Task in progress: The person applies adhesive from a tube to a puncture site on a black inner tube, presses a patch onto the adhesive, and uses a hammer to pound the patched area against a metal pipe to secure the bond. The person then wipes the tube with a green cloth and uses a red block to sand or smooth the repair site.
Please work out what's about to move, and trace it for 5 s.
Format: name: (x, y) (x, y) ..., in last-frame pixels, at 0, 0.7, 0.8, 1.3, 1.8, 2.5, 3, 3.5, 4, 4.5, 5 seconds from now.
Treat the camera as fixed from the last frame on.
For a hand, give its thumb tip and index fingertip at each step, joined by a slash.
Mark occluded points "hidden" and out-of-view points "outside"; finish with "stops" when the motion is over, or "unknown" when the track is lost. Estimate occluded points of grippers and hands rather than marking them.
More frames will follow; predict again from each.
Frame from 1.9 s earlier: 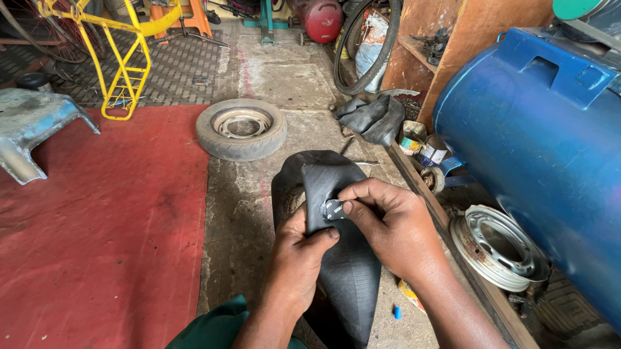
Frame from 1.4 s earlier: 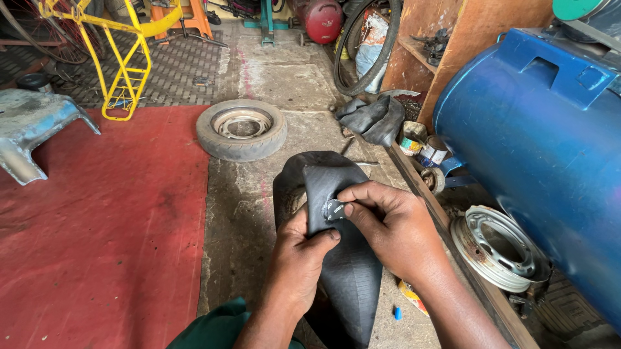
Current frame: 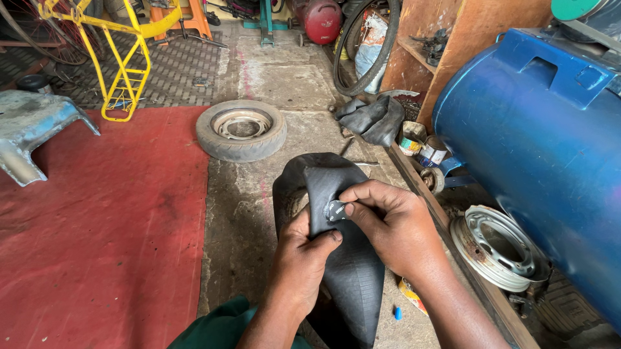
black rubber inner tube: (343, 242) (345, 244) (345, 243) (347, 240) (348, 240) (332, 244) (328, 244) (327, 242) (332, 248) (339, 250) (335, 257)
small round tube patch: (336, 210) (333, 210) (333, 208) (334, 209) (331, 211) (311, 211) (309, 211) (310, 213) (322, 225) (324, 215) (323, 218)
left hand: (341, 237)/(344, 204) (338, 235)/(340, 203) (337, 236)/(338, 204) (342, 231)/(340, 205) (343, 230)/(339, 218) (322, 217)/(322, 217) (317, 209)/(318, 207) (317, 209)/(316, 208) (316, 206)/(321, 212) (333, 219)/(332, 213) (327, 220)/(326, 216)
right hand: (347, 211)/(344, 203) (353, 215)/(343, 197) (353, 215)/(343, 196) (393, 163)/(360, 169) (412, 160)/(371, 165) (396, 164)/(353, 168) (393, 163)/(354, 169) (383, 167)/(349, 169) (329, 210)/(354, 173) (333, 214)/(360, 165) (336, 226)/(354, 168)

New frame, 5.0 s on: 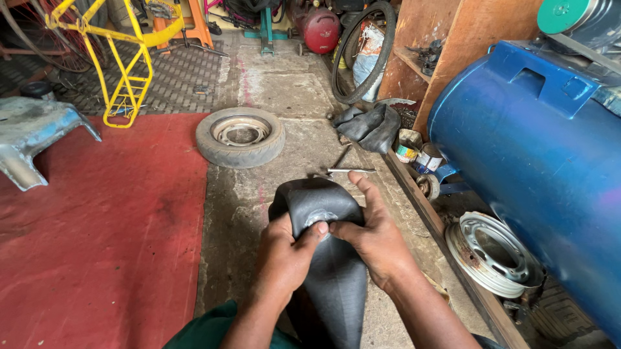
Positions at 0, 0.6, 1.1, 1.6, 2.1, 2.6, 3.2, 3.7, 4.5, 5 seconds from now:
black rubber inner tube: (332, 260) (310, 234) (262, 265) (181, 313) (178, 313) (158, 326) (224, 309) (240, 191) (234, 224) (156, 240)
small round tube patch: (320, 222) (298, 203) (237, 236) hidden hidden hidden (225, 330) (182, 124) (206, 131) (185, 149)
metal-handled hammer: (357, 238) (357, 238) (357, 238) (357, 238) (357, 238) (347, 252) (361, 264) hidden outside hidden
steel tire lever: (350, 171) (350, 171) (350, 171) (350, 171) (440, 192) (379, 222) (375, 245) (408, 196) (324, 317) (387, 286)
left hand: (324, 225)/(323, 221) (295, 204)/(296, 207) (243, 241)/(237, 258) (224, 283)/(215, 291) (222, 322)/(212, 322) (222, 339)/(213, 332) (221, 336)/(213, 321) (183, 133)/(176, 109) (210, 135)/(205, 120) (156, 161)/(158, 126)
right hand: (333, 230)/(350, 174) (375, 157)/(384, 151) (359, 191)/(365, 178) (357, 211)/(376, 193) (404, 182)/(410, 172) (346, 233)/(362, 237) (363, 269)/(365, 268) (399, 250)/(396, 218) outside/(328, 332) outside/(346, 324)

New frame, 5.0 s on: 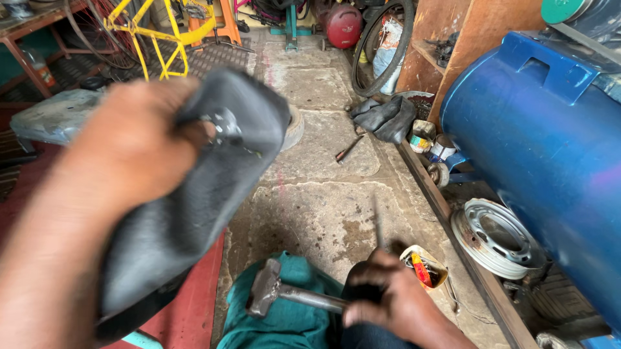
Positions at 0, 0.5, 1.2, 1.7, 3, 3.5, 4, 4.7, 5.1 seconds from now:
black rubber inner tube: (199, 194) (254, 122) (340, 242) (326, 209) (310, 209) (319, 192) (324, 202) (334, 200) (324, 200)
small round tube patch: (221, 124) (242, 54) (334, 203) (323, 168) (303, 166) (312, 151) (317, 153) (304, 150) (314, 155)
metal-handled hammer: (306, 297) hidden hidden (296, 112) (285, 68) (289, 77) (296, 82) (284, 92) (251, 88)
steel tire lever: (378, 233) (447, 185) (389, 171) hidden (372, 141) (388, 130) (378, 142) (417, 68) (320, 134)
left hand: (200, 132)/(201, 106) (237, 55)/(199, 9) (305, 187)/(267, 164) (317, 196)/(297, 153) (314, 197)/(309, 175) (305, 166)/(305, 176) (318, 180)/(297, 135) (318, 169)/(314, 164) (318, 169)/(314, 167)
right hand: (346, 321)/(350, 284) (402, 251)/(408, 233) (378, 229)/(368, 205) (351, 202)/(348, 187) (354, 194)/(360, 179) (351, 185)/(362, 172) (358, 191)/(360, 177) (434, 132)/(455, 93) (355, 170)/(348, 176)

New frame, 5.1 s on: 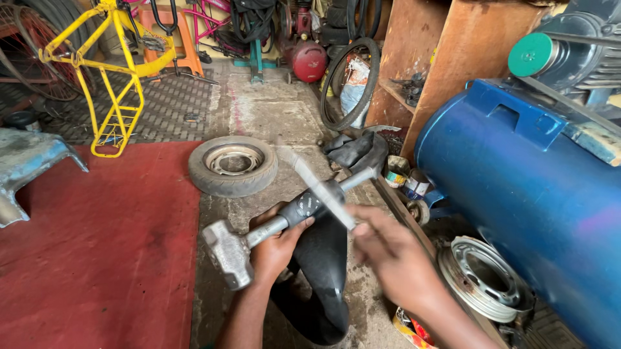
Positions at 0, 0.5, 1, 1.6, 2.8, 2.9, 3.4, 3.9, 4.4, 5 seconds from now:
black rubber inner tube: (318, 257) (320, 258) (320, 269) (326, 268) (327, 279) (333, 275) (325, 283) (327, 271) (336, 283) (335, 276)
small round tube patch: (305, 205) (299, 205) (308, 209) (317, 214) (318, 223) (318, 224) (314, 218) (311, 213) (312, 210) (314, 206)
metal-handled hammer: (277, 224) (270, 227) (277, 231) (282, 231) (291, 242) (291, 240) (287, 238) (280, 227) (288, 231) (284, 220)
steel tire lever: (318, 190) (398, 109) (323, 230) (363, 174) (326, 228) (354, 184) (333, 231) (360, 159) (336, 229) (363, 173)
left hand: (311, 221)/(305, 218) (300, 221)/(296, 218) (309, 226)/(303, 224) (312, 233)/(306, 229) (313, 237)/(314, 224) (312, 231)/(311, 225) (318, 240)/(312, 230) (315, 232)/(306, 222) (322, 234)/(316, 227) (317, 230)/(314, 221)
right hand: (357, 227)/(348, 233) (388, 215)/(399, 168) (395, 246)/(397, 201) (370, 252)/(368, 213) (363, 261)/(353, 232) (373, 255)/(364, 222) (370, 254)/(367, 216) (385, 239)/(376, 201) (374, 247)/(368, 210) (380, 247)/(370, 205)

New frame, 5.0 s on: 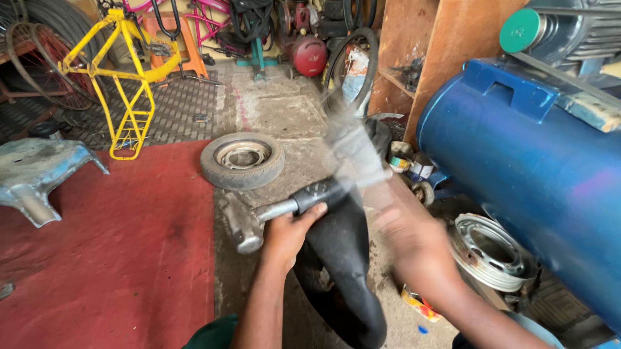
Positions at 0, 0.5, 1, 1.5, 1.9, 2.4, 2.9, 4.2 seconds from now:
black rubber inner tube: (340, 254) (338, 256) (337, 265) (334, 259) (336, 255) (331, 254) (336, 258) (289, 218)
metal-handled hammer: (289, 206) (293, 208) (295, 212) (298, 211) (297, 204) (290, 211) (302, 214) (333, 220)
steel tire lever: (357, 155) (355, 176) (334, 204) (370, 120) (374, 157) (349, 148) (342, 202) (348, 200)
left hand: (320, 213)/(317, 205) (321, 216)/(313, 207) (324, 221)/(318, 210) (322, 223)/(316, 213) (324, 220)/(316, 215) (321, 218)/(315, 207) (326, 219)/(323, 209) (263, 179)/(256, 181)
right hand: (377, 222)/(366, 185) (405, 223)/(397, 193) (372, 230)/(369, 195) (398, 201)/(396, 162) (382, 220)/(374, 181) (389, 217)/(378, 185) (386, 220)/(379, 181) (356, 235)/(373, 226)

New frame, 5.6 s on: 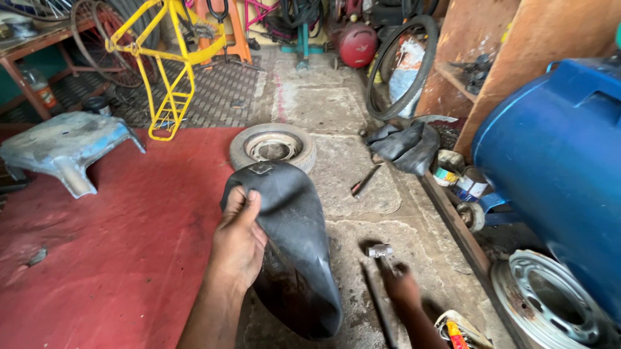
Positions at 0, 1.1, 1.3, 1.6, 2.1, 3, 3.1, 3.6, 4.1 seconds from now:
black rubber inner tube: (289, 242) (369, 256) (375, 259) (383, 256) (367, 238) (374, 254) (368, 250) (338, 204) (284, 139)
metal-handled hammer: (388, 276) outside stops
left hand: (254, 186)/(248, 202) (347, 210)/(355, 196) (359, 239)/(362, 206) (356, 300)/(365, 241) (362, 252)/(334, 203) (309, 153)/(369, 170) (302, 148)/(348, 159) (248, 112)/(296, 98) (181, 118)/(211, 72)
right hand: (383, 266)/(395, 269) (406, 233)/(383, 230) (429, 205)/(389, 218) (451, 180)/(411, 178) (437, 179)/(399, 178) (444, 190)/(390, 204) (441, 205)/(391, 217) (423, 208)/(404, 236) (444, 204)/(358, 212)

